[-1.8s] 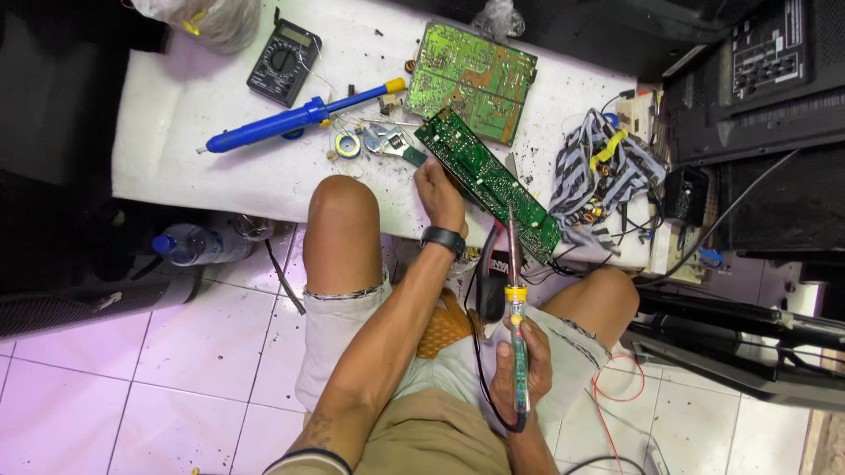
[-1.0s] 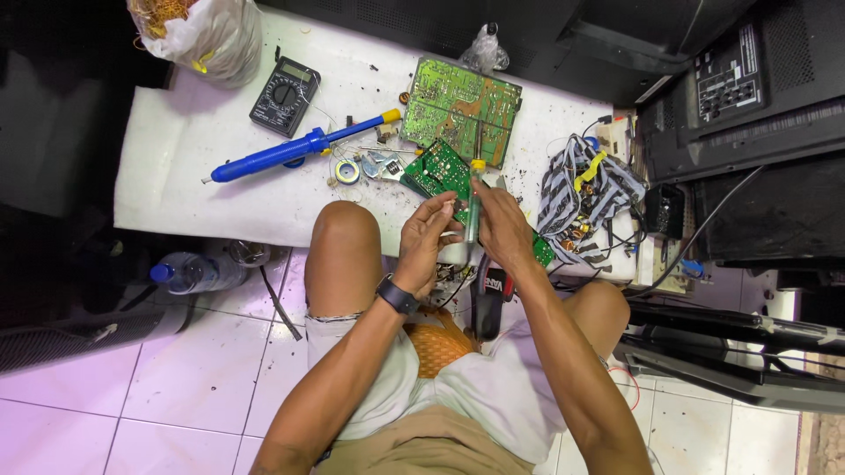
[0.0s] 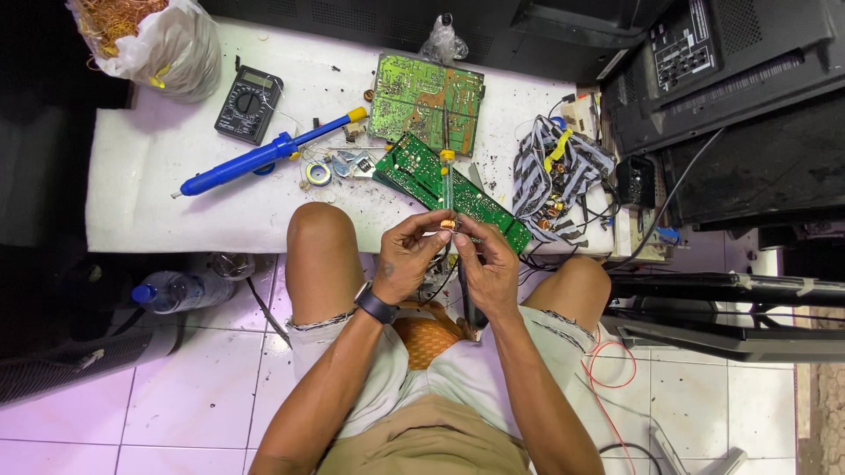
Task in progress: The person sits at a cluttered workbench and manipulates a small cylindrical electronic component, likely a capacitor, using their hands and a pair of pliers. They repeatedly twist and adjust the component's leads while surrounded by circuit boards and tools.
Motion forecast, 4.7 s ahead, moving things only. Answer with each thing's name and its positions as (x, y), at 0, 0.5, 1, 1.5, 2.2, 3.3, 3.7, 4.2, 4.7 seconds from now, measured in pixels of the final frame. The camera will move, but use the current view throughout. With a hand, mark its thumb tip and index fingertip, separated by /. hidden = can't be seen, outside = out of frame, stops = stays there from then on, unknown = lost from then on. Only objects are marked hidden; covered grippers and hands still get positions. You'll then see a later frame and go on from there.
small copper wire coil: (448, 224) (457, 232) stops
left hand: (452, 234)/(448, 209) (454, 239)/(454, 219) (449, 233)/(456, 225) (459, 240)/(459, 224) (463, 245)/(455, 216) (459, 242)/(455, 216) (458, 241)/(460, 224) stops
right hand: (457, 236)/(462, 213) (474, 235)/(477, 221) (469, 238)/(473, 229) (476, 242)/(480, 236) (471, 245)/(475, 232) (462, 248)/(472, 233) (462, 250)/(467, 238) (460, 250)/(469, 236) (466, 248)/(488, 225)

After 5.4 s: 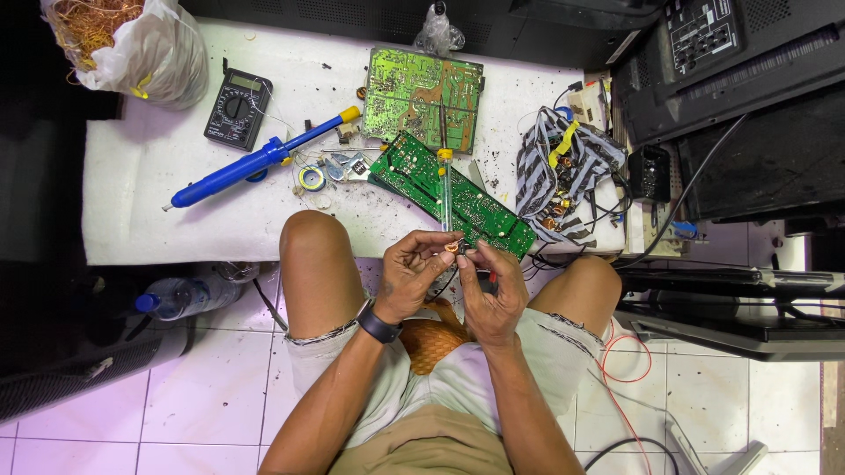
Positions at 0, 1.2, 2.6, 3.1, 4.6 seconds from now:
small copper wire coil: (452, 247) (457, 249) (447, 247) hidden (426, 234)
flat metal cutter blade: (475, 174) (475, 174) (475, 174) (475, 174) (451, 245)
left hand: (451, 254)/(451, 237) (456, 260)/(455, 235) (446, 247)/(448, 231) (413, 229)/(429, 213) (431, 242)/(422, 218)
right hand: (462, 256)/(480, 241) (473, 256)/(493, 240) (457, 261)/(466, 237) (459, 260)/(463, 240) (454, 249)/(455, 231)

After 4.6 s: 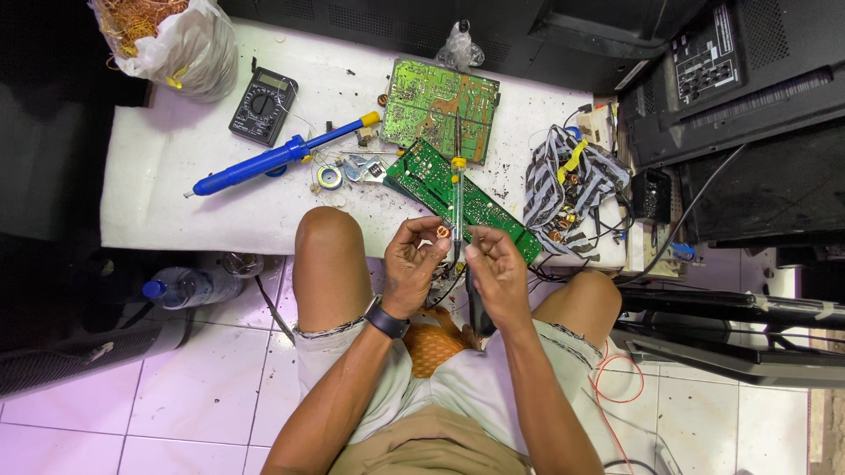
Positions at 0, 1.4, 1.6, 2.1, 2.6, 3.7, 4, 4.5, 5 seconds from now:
small copper wire coil: (442, 232) (455, 243) (457, 245) (463, 251) (442, 232) (449, 245) stops
small black ferrite core piece: hidden hidden hidden hidden (521, 203) (518, 172) stops
left hand: (447, 239)/(440, 217) (465, 252)/(452, 237) (466, 253)/(455, 238) (466, 258)/(455, 247) (436, 233)/(441, 225) (446, 250)/(438, 225) (437, 248)/(438, 231) (443, 249)/(443, 233) (444, 254)/(436, 231)
right hand: (469, 247)/(470, 231) (482, 244)/(473, 226) (476, 244)/(466, 226) (483, 241)/(484, 231) (519, 213)/(525, 200) (461, 237)/(454, 234) (462, 238)/(455, 233) (472, 245)/(468, 242) (457, 253)/(455, 250)

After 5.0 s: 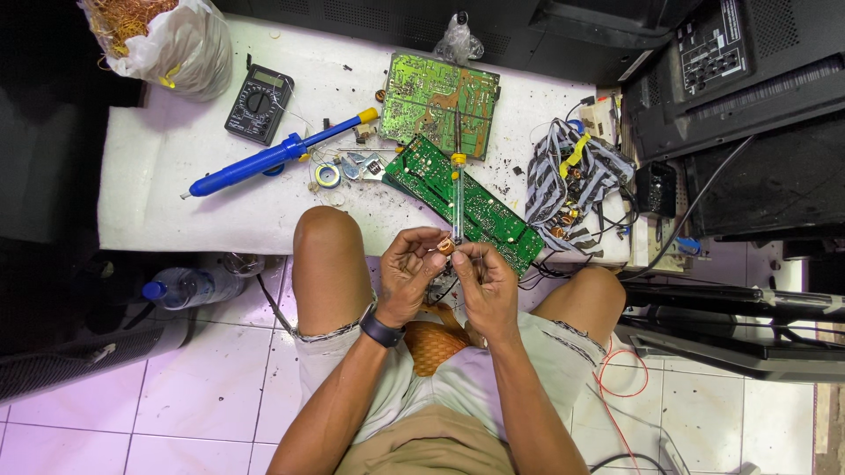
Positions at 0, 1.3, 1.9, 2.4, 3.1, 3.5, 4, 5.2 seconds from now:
small copper wire coil: (445, 245) (451, 252) (453, 252) (452, 248) (449, 255) (458, 254) stops
left hand: (444, 255)/(436, 232) (457, 262)/(435, 232) (456, 262)/(440, 231) (451, 259)/(441, 232) (434, 246)/(439, 246) (442, 252)/(441, 247) (449, 253)/(449, 250) (449, 250)/(454, 249)
right hand: (457, 253)/(455, 250) (464, 250)/(458, 247) (468, 253)/(462, 253) (464, 252)/(460, 252) (470, 254)/(463, 252) (476, 248)/(470, 247) (480, 252)/(474, 249) (461, 261)/(475, 241)

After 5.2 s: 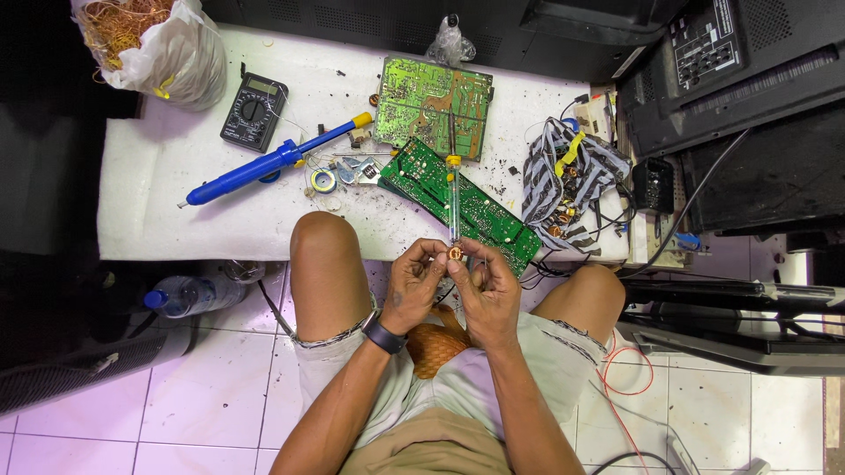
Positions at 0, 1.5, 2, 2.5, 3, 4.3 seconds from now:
left hand: (443, 252)/(449, 251) (443, 259)/(448, 259) (445, 259)/(447, 258) (447, 262)/(446, 261) (461, 272)/(458, 250) (430, 254)/(438, 257)

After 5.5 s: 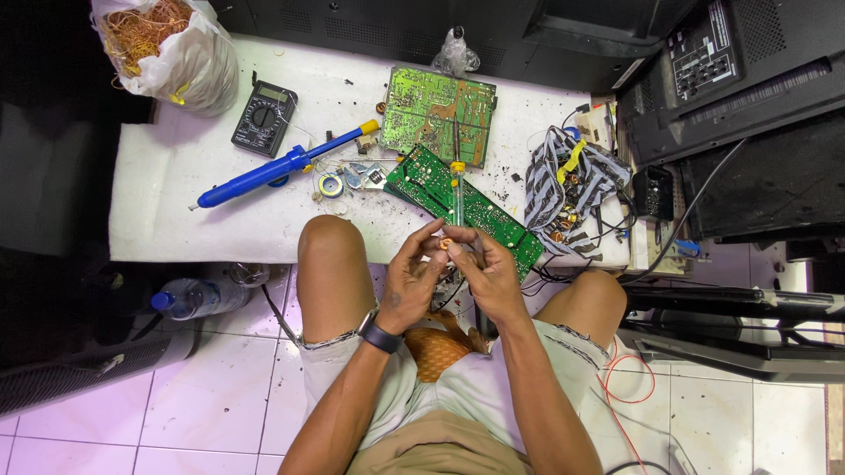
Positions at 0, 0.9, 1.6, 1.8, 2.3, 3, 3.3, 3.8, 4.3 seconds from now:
small copper wire coil: (445, 244) (391, 224) (447, 239) (456, 247) (453, 251) (461, 259) stops
flat metal cutter blade: hidden (377, 206) (398, 217) stops
left hand: (442, 253)/(437, 220) (393, 233)/(388, 212) (444, 257)/(439, 227) (448, 262)/(449, 234) (452, 258)/(448, 235) (453, 264)/(460, 246) (455, 264)/(464, 248) (456, 266)/(463, 250) (456, 264)/(460, 241)
right hand: (447, 247)/(445, 225) (395, 238)/(388, 207) (448, 248)/(451, 227) (457, 260)/(461, 237) (465, 264)/(469, 254) (478, 263)/(478, 258) (483, 259)/(484, 255) (481, 261)/(480, 259) (467, 265)/(468, 261)

